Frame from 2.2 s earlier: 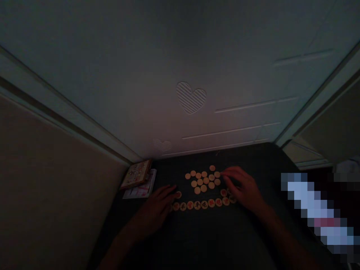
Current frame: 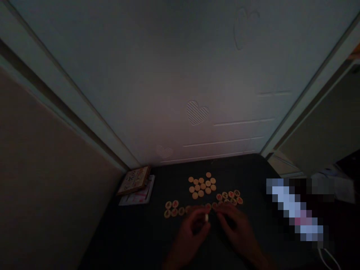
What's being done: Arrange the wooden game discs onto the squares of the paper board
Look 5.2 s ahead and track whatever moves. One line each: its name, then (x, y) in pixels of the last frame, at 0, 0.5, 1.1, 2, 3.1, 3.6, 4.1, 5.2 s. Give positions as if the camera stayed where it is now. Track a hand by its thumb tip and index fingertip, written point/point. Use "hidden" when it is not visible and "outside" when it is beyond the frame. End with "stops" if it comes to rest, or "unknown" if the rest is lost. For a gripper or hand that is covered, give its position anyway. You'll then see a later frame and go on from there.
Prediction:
wooden disc with red character: (206, 218) (204, 223) (206, 224) (208, 225) (187, 208) (182, 201) stops
left hand: (210, 224)/(210, 213) (206, 223)/(205, 218) (207, 226)/(209, 220) (204, 225)/(204, 221) (175, 224)/(176, 220) (172, 225)/(176, 212) (172, 226)/(177, 211) (181, 217)/(178, 198)
right hand: (220, 216)/(214, 212) (214, 227)/(209, 222) (211, 230)/(209, 228) (210, 231)/(207, 223) (188, 207)/(188, 208) (183, 199)/(181, 199) (184, 194)/(183, 196) (230, 218)/(228, 218)

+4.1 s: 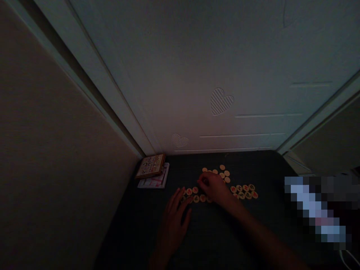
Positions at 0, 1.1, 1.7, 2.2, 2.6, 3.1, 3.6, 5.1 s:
left hand: (188, 210)/(193, 197) (196, 204)/(194, 186) (206, 184)/(209, 179) (209, 183)/(210, 179) (214, 191)/(214, 168) (216, 183)/(214, 167) (209, 181)/(209, 164) (224, 221)/(226, 212)
right hand: (200, 183)/(198, 184) (246, 209)/(242, 209) (247, 209)/(243, 207) (248, 208)/(244, 207) (232, 189)/(229, 171) (222, 183)/(217, 166) (228, 181)/(222, 163) (232, 218)/(227, 213)

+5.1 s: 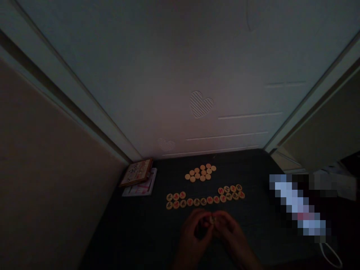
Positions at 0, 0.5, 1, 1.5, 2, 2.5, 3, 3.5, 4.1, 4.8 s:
wooden disc with black character: (213, 221) (207, 200) (189, 193) stops
wooden disc with black character: (208, 177) (208, 177) (208, 177) (208, 177) (208, 177) (208, 177) (208, 177) (194, 196) (200, 195) (200, 189)
left hand: (210, 226)/(212, 216) (180, 216)/(180, 209) (163, 212)/(161, 202) (164, 212)/(164, 205) stops
right hand: (217, 223)/(213, 217) (206, 203)/(205, 196) (189, 191)/(189, 193) (189, 193)/(188, 193) (203, 178)/(201, 177) (209, 182)/(207, 177) (208, 179)/(206, 179) (195, 201)/(190, 196) (199, 193)/(198, 193) (200, 191)/(198, 184)

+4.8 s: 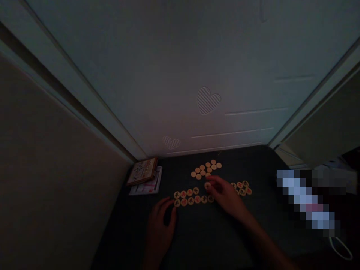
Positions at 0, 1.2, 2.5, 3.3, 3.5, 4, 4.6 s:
wooden disc with black character: (208, 186) (201, 190) stops
wooden disc with red character: (208, 175) (208, 176) (219, 181) (209, 189) stops
left hand: (174, 210)/(174, 202) (174, 210)/(174, 203) (174, 209)/(173, 202) (187, 200)/(189, 195) (192, 189)/(194, 184) (199, 181)/(201, 178) (197, 180)/(201, 174)
right hand: (209, 188)/(206, 181) (209, 178)/(206, 174) (222, 180)/(221, 177) (208, 188)/(208, 188) (208, 187)/(209, 189) (235, 195)/(230, 197) (240, 207)/(235, 209)

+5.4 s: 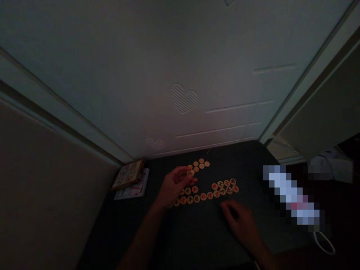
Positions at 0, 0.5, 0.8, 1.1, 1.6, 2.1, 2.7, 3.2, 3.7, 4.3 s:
wooden disc with black character: (191, 174) (201, 182) (202, 184) (202, 185) (201, 188) stops
wooden disc with red character: (178, 175) (178, 175) (178, 175) (178, 175) (178, 175) (178, 175) (189, 171) (189, 170) (202, 177) (207, 182)
left hand: (193, 175)/(191, 171) (203, 183)/(203, 181) (204, 184)/(204, 183) (203, 186)/(204, 185) (202, 187)/(203, 187) (182, 176)/(185, 171) (186, 170)/(188, 168) (188, 170)/(189, 168) (204, 178)/(204, 175) (209, 183)/(208, 181)

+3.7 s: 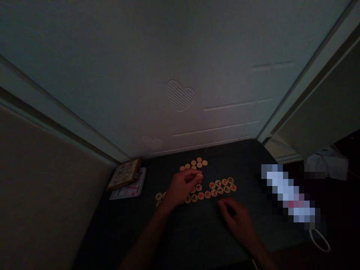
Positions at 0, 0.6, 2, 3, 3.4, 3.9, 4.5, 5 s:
wooden disc with red character: (200, 176) (205, 182) (206, 187) stops
wooden disc with black character: (182, 169) (182, 169) (182, 168) (170, 167) (168, 183) (171, 183) (178, 183) (178, 183)
left hand: (201, 177)/(202, 175) (207, 182)/(206, 180) (182, 174)/(185, 167) (170, 167)/(174, 162) (171, 184)/(171, 182) (174, 183)/(174, 183) (175, 176)/(177, 179) (188, 172)/(189, 169)

